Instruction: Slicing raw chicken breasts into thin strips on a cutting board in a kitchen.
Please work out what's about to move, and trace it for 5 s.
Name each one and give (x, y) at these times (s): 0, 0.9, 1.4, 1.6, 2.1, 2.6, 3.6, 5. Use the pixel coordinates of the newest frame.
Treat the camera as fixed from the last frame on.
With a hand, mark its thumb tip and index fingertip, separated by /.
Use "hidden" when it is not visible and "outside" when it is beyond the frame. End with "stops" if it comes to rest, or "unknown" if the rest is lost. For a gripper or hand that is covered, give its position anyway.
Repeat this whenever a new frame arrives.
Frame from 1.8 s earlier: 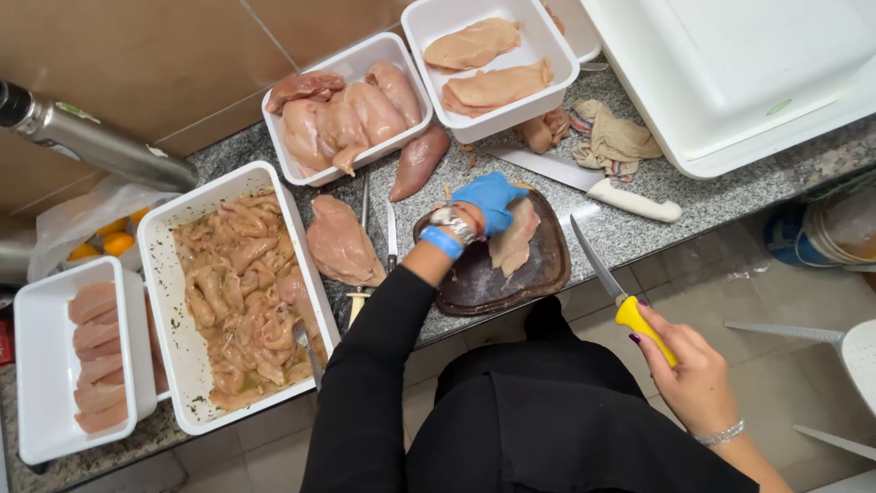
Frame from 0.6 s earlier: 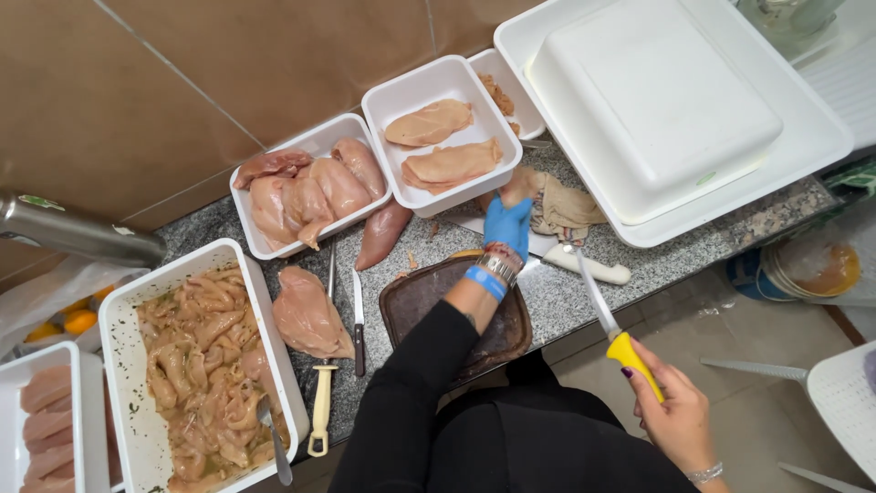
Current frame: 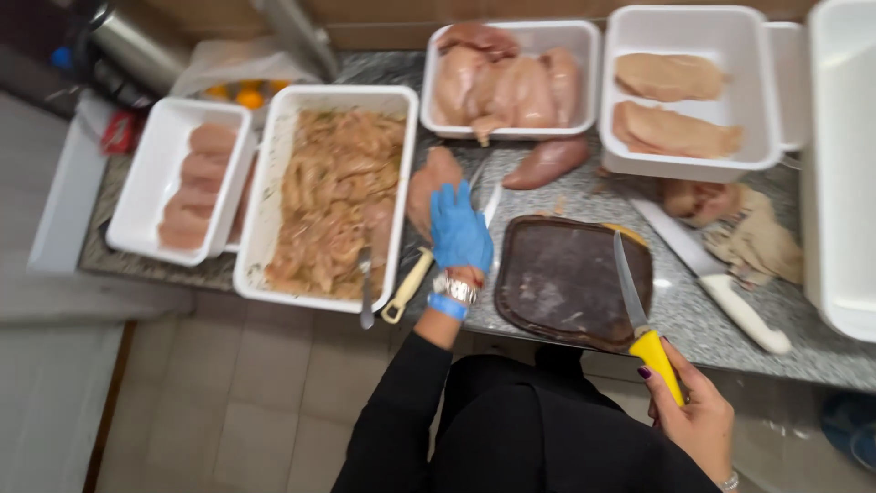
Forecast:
yellow-handled knife: (642, 333) (649, 305) (640, 307) (631, 313) (657, 319) (722, 361) (693, 327) (661, 310)
large raw chicken breast: (434, 192) (439, 188) (442, 195) (446, 188) (494, 234) (606, 309) (618, 289) (618, 289)
left hand: (479, 214)/(462, 184) (448, 158)/(435, 163) (467, 173)/(467, 170) (464, 186)/(453, 186) (499, 236)/(499, 210) (628, 296)/(635, 266) (601, 294)/(582, 219) (622, 342)/(635, 272)
right hand: (647, 373)/(660, 339) (659, 348)/(670, 314) (650, 348)/(661, 315) (639, 353)/(651, 320) (665, 360)/(677, 330) (715, 401)/(736, 376) (708, 366)/(711, 333) (683, 342)/(677, 311)

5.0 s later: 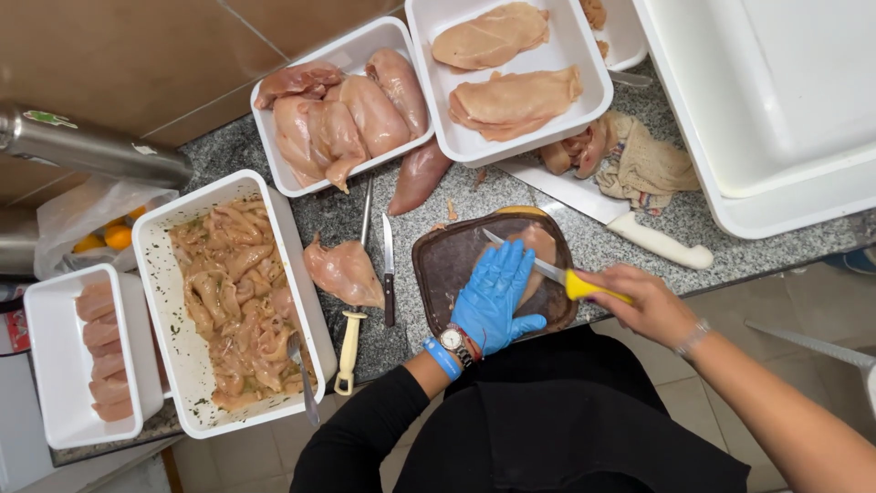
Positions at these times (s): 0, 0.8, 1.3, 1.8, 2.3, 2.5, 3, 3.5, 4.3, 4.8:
yellow-handled knife: (563, 278) (546, 298) (543, 315) (529, 323) (523, 342) (511, 337) (531, 359) (616, 391) (657, 318) (675, 262)
thin chicken slice: hidden hidden hidden hidden hidden hidden hidden hidden (474, 280) (480, 41)
left hand: (544, 321)/(526, 250) (543, 320)/(532, 254) (542, 317)/(529, 254) (543, 315)/(527, 253) (545, 311)/(530, 252) (548, 311)/(532, 250) (552, 307)/(534, 244) (494, 262)/(502, 245) (489, 280)/(486, 266) (486, 23)/(479, 18)
right hand: (593, 301)/(577, 273) (578, 323)/(560, 296) (573, 341)/(555, 312) (555, 343)/(546, 323) (551, 370)/(538, 341) (535, 361)/(525, 334) (557, 383)/(543, 354) (665, 433)/(645, 404) (694, 359)/(682, 317) (707, 302)/(698, 262)

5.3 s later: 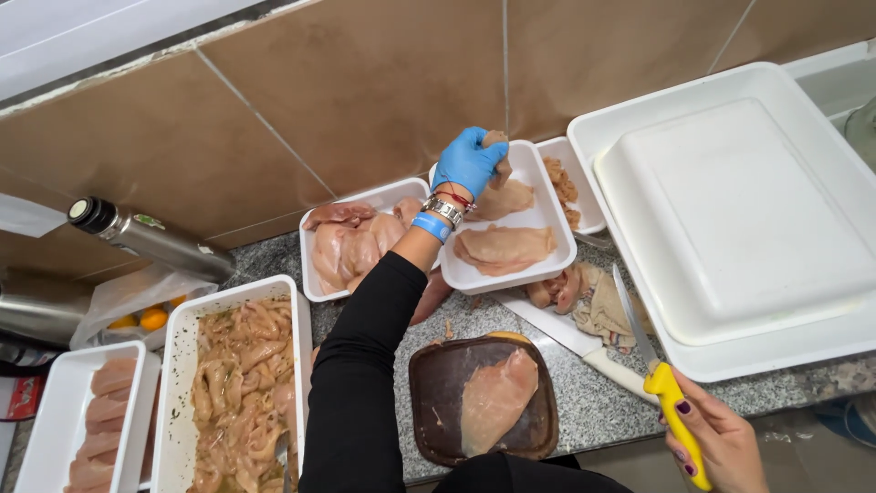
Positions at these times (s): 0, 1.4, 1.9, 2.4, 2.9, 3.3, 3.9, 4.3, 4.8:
yellow-handled knife: (654, 367) (474, 436) (571, 417) (552, 383) (560, 407) (539, 395) (538, 421) (525, 420) (523, 442)
thin chicken slice: (498, 159) (482, 209) stops
left hand: (502, 144)/(494, 143) (440, 355)/(461, 321) (517, 438)/(506, 377) (536, 446)/(519, 375) (534, 444)/(525, 375) (533, 440)/(524, 374) (529, 436)/(527, 377) (526, 429)/(525, 373) (526, 427)/(526, 376)
right hand: (683, 405)/(672, 373) (475, 483)/(481, 450) (595, 453)/(593, 420) (577, 408)/(569, 381) (587, 436)/(578, 404) (564, 429)/(555, 397) (565, 457)/(556, 421) (550, 453)/(539, 420) (545, 476)/(537, 441)

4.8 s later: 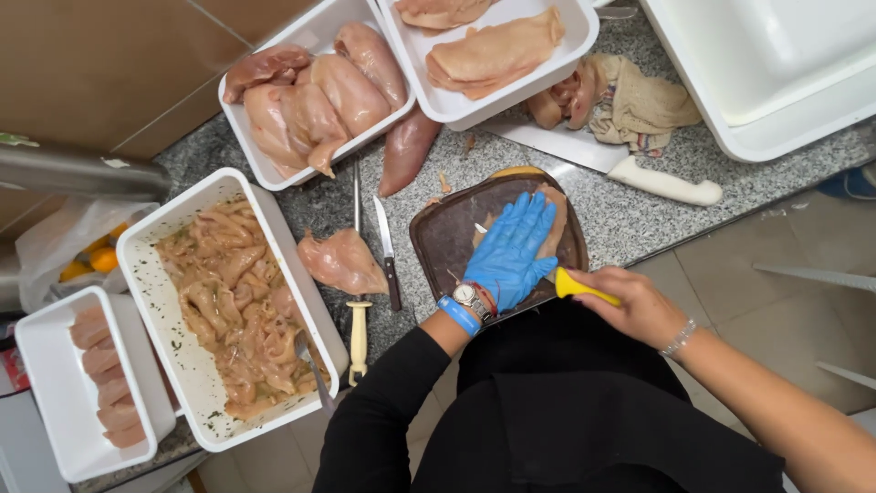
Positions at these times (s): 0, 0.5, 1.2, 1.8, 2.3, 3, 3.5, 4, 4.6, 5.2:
yellow-handled knife: (552, 275) (533, 284) (521, 302) (540, 347) (663, 316) (602, 296) (522, 307) (611, 280) (644, 227) (638, 239)
thin chicken slice: hidden hidden hidden hidden (540, 195) (470, 228) (431, 242) (389, 1) (494, 54) (497, 50)
left hand: (553, 259)/(546, 207) (552, 259)/(545, 207) (554, 252)/(542, 198) (545, 244)/(543, 199) (563, 225)/(528, 208) (443, 220)/(452, 206) (388, 223)/(400, 210) outside (419, 34)/(405, 13) (568, 237)/(560, 181)
right hand: (580, 301)/(567, 271) (557, 310)/(547, 281) (542, 332)/(538, 302) (565, 369)/(555, 340) (682, 359)/(677, 320) (625, 329)/(622, 293) (547, 331)/(537, 302) (638, 316)/(626, 278) (672, 264)/(664, 228) (670, 275)/(664, 244)

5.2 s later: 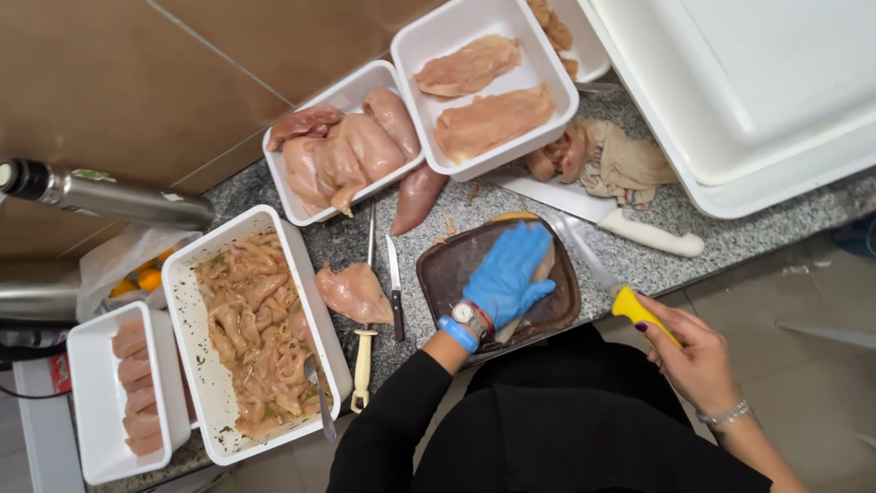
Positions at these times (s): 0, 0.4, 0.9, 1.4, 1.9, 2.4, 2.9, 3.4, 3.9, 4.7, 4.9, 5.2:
yellow-handled knife: (617, 292) (599, 269) (571, 235) (581, 256) (576, 272) (555, 277) (553, 292) (546, 320) (533, 338) (593, 440) (632, 390) (624, 365)
thin chicken slice: hidden hidden hidden hidden hidden hidden hidden hidden hidden hidden (545, 237) (524, 243)
left hand: (552, 285)/(546, 234) (561, 296)/(540, 233) (560, 292)/(544, 234) (560, 292)/(550, 236) (558, 288)/(552, 233) (554, 282)/(550, 232) (556, 285)/(551, 235) (550, 284)/(549, 236) (549, 284)/(546, 238) (535, 256)/(523, 241) (554, 261)/(527, 242) (521, 228)/(520, 225)
right hand: (647, 328)/(641, 298) (626, 302)/(625, 274) (600, 257)/(592, 230) (616, 280)/(606, 251) (611, 300)/(596, 272) (588, 300)/(574, 275) (587, 317)/(572, 290) (570, 350)/(564, 321) (551, 368)/(550, 338) (624, 478)/(610, 446) (660, 440)/(654, 405) (651, 408)/(648, 374)

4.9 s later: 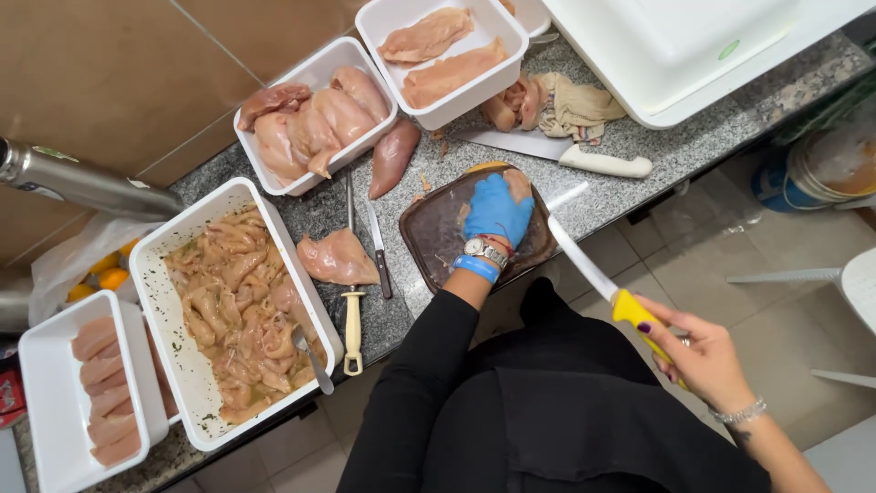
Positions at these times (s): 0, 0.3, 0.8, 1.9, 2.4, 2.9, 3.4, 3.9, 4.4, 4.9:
yellow-handled knife: (615, 296) (604, 268) (499, 237) (495, 242) (543, 282) (570, 224) (597, 184) (615, 177) (575, 199) (570, 182)
thin chicken slice: (516, 185) (497, 208) (458, 227) (447, 226) (378, 178) outside (431, 34) (430, 25) stops
left hand: (528, 198)/(501, 186) (493, 189)/(492, 188) (435, 202)/(434, 203) (418, 210)/(414, 206) (368, 162)/(370, 157) outside (394, 59)/(382, 52) (498, 179)/(504, 163) (532, 206)/(502, 155) (546, 215)/(522, 167)
right hand: (646, 333)/(635, 306) (633, 298)/(626, 273) (521, 264)/(512, 237) (512, 271)/(506, 242) (570, 309)/(554, 276) (593, 256)/(592, 232) (619, 214)/(615, 198) (632, 217)/(633, 184) (599, 224)/(596, 196) (596, 204)/(588, 177)

